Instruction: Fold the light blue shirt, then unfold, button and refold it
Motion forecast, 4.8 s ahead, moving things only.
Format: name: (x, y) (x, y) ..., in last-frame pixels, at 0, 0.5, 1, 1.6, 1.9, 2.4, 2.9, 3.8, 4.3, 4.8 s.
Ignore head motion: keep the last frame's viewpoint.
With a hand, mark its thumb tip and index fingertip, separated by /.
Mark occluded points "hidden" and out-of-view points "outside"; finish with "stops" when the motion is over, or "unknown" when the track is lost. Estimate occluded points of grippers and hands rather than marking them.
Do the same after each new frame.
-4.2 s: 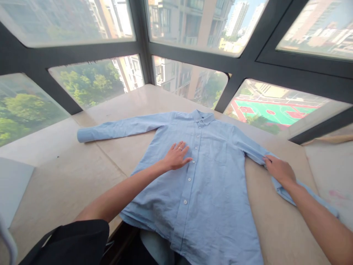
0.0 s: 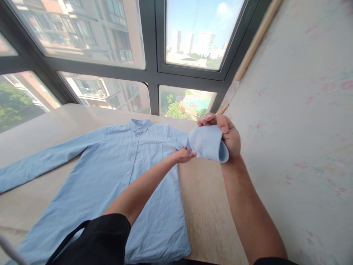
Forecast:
light blue shirt: (128, 174) (121, 183) (123, 185) (119, 184) (124, 182) (121, 179) (130, 177) (136, 181) (129, 179) (129, 175)
right hand: (212, 130)/(220, 135) (173, 162)/(172, 164) (161, 175)/(155, 174) (163, 150)/(161, 142) (167, 151)/(164, 145) (178, 148)/(173, 151) (157, 138)/(162, 132) (160, 138)/(166, 132) (160, 137)/(165, 132) (170, 132)/(167, 128)

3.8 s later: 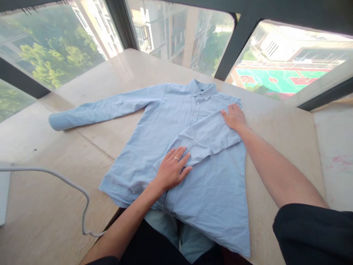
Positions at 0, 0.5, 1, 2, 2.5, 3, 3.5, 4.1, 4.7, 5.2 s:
light blue shirt: (188, 151) (182, 146) (183, 143) (184, 146) (186, 149) (186, 149) (186, 149) (186, 149) (186, 149) (185, 144)
left hand: (191, 169)/(192, 155) (175, 144)/(169, 139) (171, 144)/(170, 155) (197, 156)/(195, 143) (205, 161)/(199, 143) (193, 175)/(193, 158) (188, 173)/(190, 166) (182, 192)/(183, 175) (109, 139)/(114, 137) (61, 130)/(49, 126)
right hand: (221, 111)/(229, 105) (221, 110)/(227, 105) (234, 107)/(231, 100) (208, 119)/(212, 111) (201, 134)/(200, 124) (220, 126)/(223, 117) (200, 148)/(206, 135) (195, 160)/(196, 146) (158, 135)/(157, 128) (146, 132)/(145, 127)

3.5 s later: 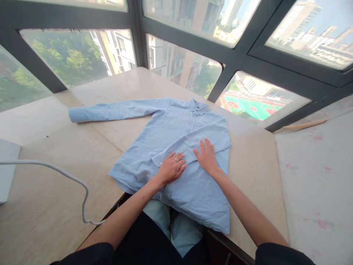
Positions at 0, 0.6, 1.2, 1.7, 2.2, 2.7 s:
light blue shirt: (183, 151) (183, 151) (183, 151) (184, 145) stops
left hand: (185, 166)/(187, 162) (180, 181)/(181, 169) (122, 133)/(127, 132) (79, 121)/(68, 117) (78, 120)/(79, 124) (84, 104)/(81, 104)
right hand: (195, 149)/(200, 140) (190, 159)/(192, 148) (163, 135)/(162, 130) (152, 133)/(151, 129) stops

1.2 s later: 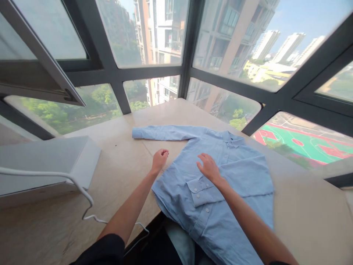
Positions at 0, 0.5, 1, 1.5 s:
left hand: (167, 153)/(169, 153) (138, 138)/(133, 134) (137, 136)/(137, 139) (146, 127)/(144, 127)
right hand: (199, 161)/(198, 156) (188, 156)/(187, 152) stops

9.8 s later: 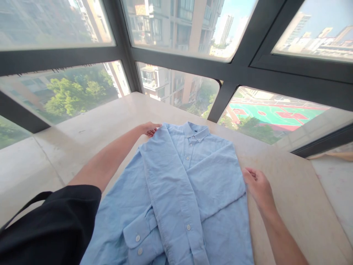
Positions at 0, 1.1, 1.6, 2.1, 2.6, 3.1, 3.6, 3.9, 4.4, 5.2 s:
light blue shirt: (182, 195) (179, 186) (181, 185) (183, 187) (181, 188) (180, 201) (179, 200) (180, 198) (180, 198) (184, 195)
right hand: (243, 171)/(244, 171) (232, 139)/(231, 146) unknown

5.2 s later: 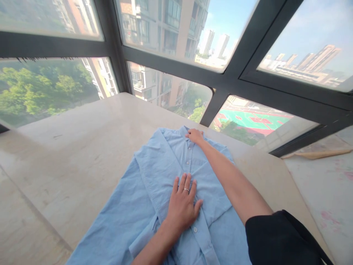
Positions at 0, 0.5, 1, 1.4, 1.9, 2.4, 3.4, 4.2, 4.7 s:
light blue shirt: (182, 202) (182, 202) (181, 199) (182, 198) (181, 197) (183, 197) (184, 195) (180, 214) (180, 214)
right hand: (187, 136)/(188, 139) (181, 129)/(185, 133) (183, 130)/(186, 132) (184, 128)/(185, 129) (167, 132)/(166, 132) (168, 131)/(168, 133) (163, 130)/(163, 133) (166, 134)/(163, 131) (212, 211)/(206, 195)

